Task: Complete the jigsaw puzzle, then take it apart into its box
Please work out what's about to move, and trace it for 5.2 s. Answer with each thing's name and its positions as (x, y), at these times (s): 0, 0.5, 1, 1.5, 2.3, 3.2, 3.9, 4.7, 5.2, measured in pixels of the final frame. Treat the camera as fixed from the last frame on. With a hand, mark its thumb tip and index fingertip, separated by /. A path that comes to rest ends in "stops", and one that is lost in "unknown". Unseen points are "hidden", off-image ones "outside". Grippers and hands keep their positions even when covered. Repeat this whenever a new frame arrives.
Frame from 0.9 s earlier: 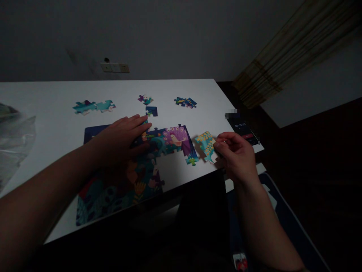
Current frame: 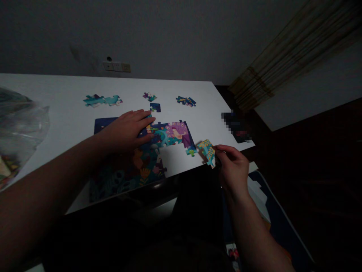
partly assembled jigsaw puzzle: (140, 154) (147, 151) (146, 150) (151, 143) stops
yellow and teal puzzle section: (206, 152) (203, 154) (192, 157) (194, 161) (194, 156) (196, 155) (196, 157) stops
left hand: (153, 135)/(155, 120) (156, 130)/(156, 117) (155, 130)/(155, 118) (179, 167)/(187, 156) (191, 162)/(195, 157) (196, 158)/(192, 146) (186, 161)/(194, 155) (192, 167)/(194, 156) (196, 170)/(195, 156)
right hand: (215, 149)/(216, 147) (205, 164)/(201, 157) (199, 171)/(197, 163) (202, 170)/(199, 165) (202, 162)/(198, 157) stops

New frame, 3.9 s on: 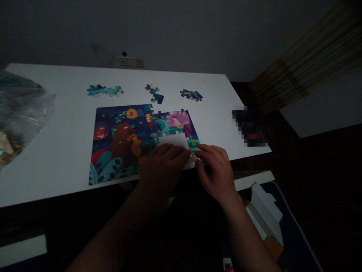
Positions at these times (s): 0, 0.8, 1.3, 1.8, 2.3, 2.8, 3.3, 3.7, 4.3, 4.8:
yellow and teal puzzle section: (192, 156) (193, 155) (195, 156) (186, 146) stops
blue puzzle piece with yellow marks: (196, 96) (196, 96) (196, 96) (196, 96) (196, 96) (191, 95) (190, 98) (188, 96) (177, 129) (188, 127)
blue puzzle piece with yellow marks: (186, 94) (186, 94) (186, 94) (186, 94) (186, 94) (183, 93) (184, 97) (180, 97) (169, 123) (174, 133)
left hand: (181, 160)/(190, 154) (187, 168)/(191, 156) (191, 171)/(192, 156) (168, 170)/(171, 150) (142, 156)/(140, 135) (141, 156)/(140, 134) (142, 157)/(142, 135) (156, 111)/(162, 100) (170, 128)/(170, 123) (175, 138)/(178, 126)
right hand: (198, 160)/(194, 154) (199, 161)/(194, 153) (198, 161)/(194, 154) (198, 165)/(197, 146) (193, 130)/(192, 115) (184, 98)/(183, 92) (187, 101)/(187, 93) (181, 97)/(187, 89) (176, 121)/(175, 119) (183, 120)/(177, 118)

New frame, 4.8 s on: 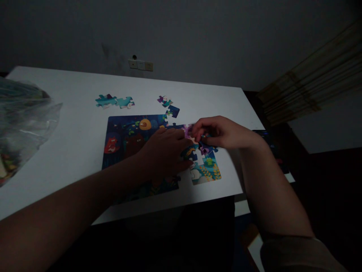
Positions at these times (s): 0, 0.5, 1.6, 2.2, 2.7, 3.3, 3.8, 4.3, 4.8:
partly assembled jigsaw puzzle: (159, 155) (159, 155) (159, 155) (159, 155) (157, 162) stops
blue puzzle piece with yellow marks: (206, 150) (205, 148) (199, 134) (194, 117) (192, 121) (192, 141) (191, 150) stops
blue puzzle piece with yellow marks: (188, 154) (184, 156) (173, 144) hidden hidden (175, 140) (174, 143) stops
left hand: (189, 159)/(192, 145) (182, 164)/(178, 152) (173, 151)/(167, 139) (177, 145)/(173, 125) (177, 152)/(175, 131) (171, 133)/(176, 127) (168, 135)/(172, 134) (168, 138)/(171, 137) (170, 141)/(172, 138)
right hand: (201, 142)/(194, 139) (200, 149)/(192, 139) (196, 137)/(193, 139) (197, 115)/(197, 116) (195, 118)/(193, 118) (196, 135)/(181, 129) (198, 144)/(194, 143) (203, 153)/(191, 145) (200, 156)/(187, 143)

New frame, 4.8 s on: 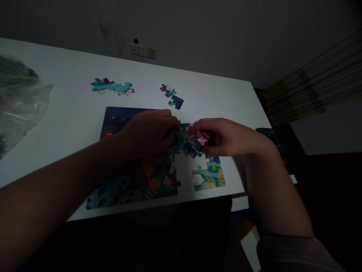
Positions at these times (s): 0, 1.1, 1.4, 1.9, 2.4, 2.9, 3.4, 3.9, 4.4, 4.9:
blue puzzle piece with yellow marks: (193, 146) (195, 113) (193, 114) (191, 115) (191, 116) (191, 117) (192, 118) (181, 121) (181, 123) (182, 124)
blue puzzle piece with yellow marks: (177, 137) (156, 114) (156, 113) (158, 114) (159, 114) (160, 116) (162, 118) (171, 125) stops
left hand: (171, 134)/(174, 131) (159, 104)/(164, 106) (159, 106)/(163, 106) (160, 106)/(164, 107) (163, 108)/(164, 110) (164, 109)/(165, 110) (164, 113)/(165, 113) (177, 114)/(183, 112) (165, 115)/(174, 115) (164, 117)/(175, 113)
right hand: (203, 151)/(189, 137) (196, 112)/(194, 107) (193, 114)/(191, 109) (192, 116)/(189, 112) (191, 116)/(189, 114) (191, 121)/(187, 115) (199, 104)/(192, 109) (185, 116)/(182, 112) (183, 118)/(179, 116) (183, 121)/(179, 119)

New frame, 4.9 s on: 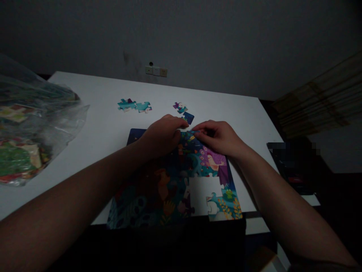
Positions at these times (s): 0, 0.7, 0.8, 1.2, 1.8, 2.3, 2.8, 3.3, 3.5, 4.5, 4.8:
blue puzzle piece with yellow marks: (193, 138) (192, 139) (200, 135) stops
dark blue corner puzzle piece: (188, 118) (188, 118) (188, 118) (188, 118) (188, 118) (188, 118) (198, 120) (217, 136) (218, 137) (212, 134) (212, 134)
left hand: (177, 131)/(187, 128) (175, 132)/(188, 129) (175, 132)/(188, 129) (179, 135)/(189, 132) (193, 166)/(204, 149) stops
right hand: (194, 135)/(191, 133) (196, 135)/(192, 136) (201, 127)/(195, 130) (207, 128)/(202, 126) (215, 125)/(207, 124) (196, 122)/(198, 121) (199, 120)/(203, 118) (215, 134)/(214, 133) (216, 137)/(215, 135) (219, 131)/(217, 131) (216, 133)/(215, 131)

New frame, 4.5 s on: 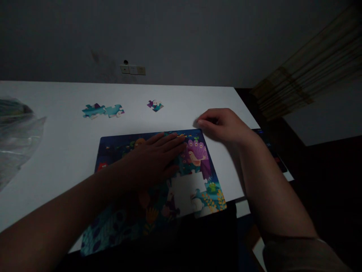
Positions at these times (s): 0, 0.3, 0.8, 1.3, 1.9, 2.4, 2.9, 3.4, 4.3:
partly assembled jigsaw puzzle: (154, 179) (154, 179) (152, 172) (148, 173) stops
purple, white and teal puzzle piece: (155, 105) (155, 105) (153, 106) (159, 110) (171, 168) (179, 162) (175, 171) (186, 190) (177, 199)
left hand: (177, 166)/(188, 148) (178, 167)/(186, 147) (171, 158)/(179, 141) (163, 148)/(173, 139) stops
right hand: (197, 126)/(196, 127) (195, 129)/(194, 127) (161, 113)/(147, 106) (157, 113)/(154, 107) (173, 173)/(172, 160) (182, 163)/(180, 152) (179, 170)/(184, 169) (187, 182)/(181, 179) (186, 210)/(174, 203)

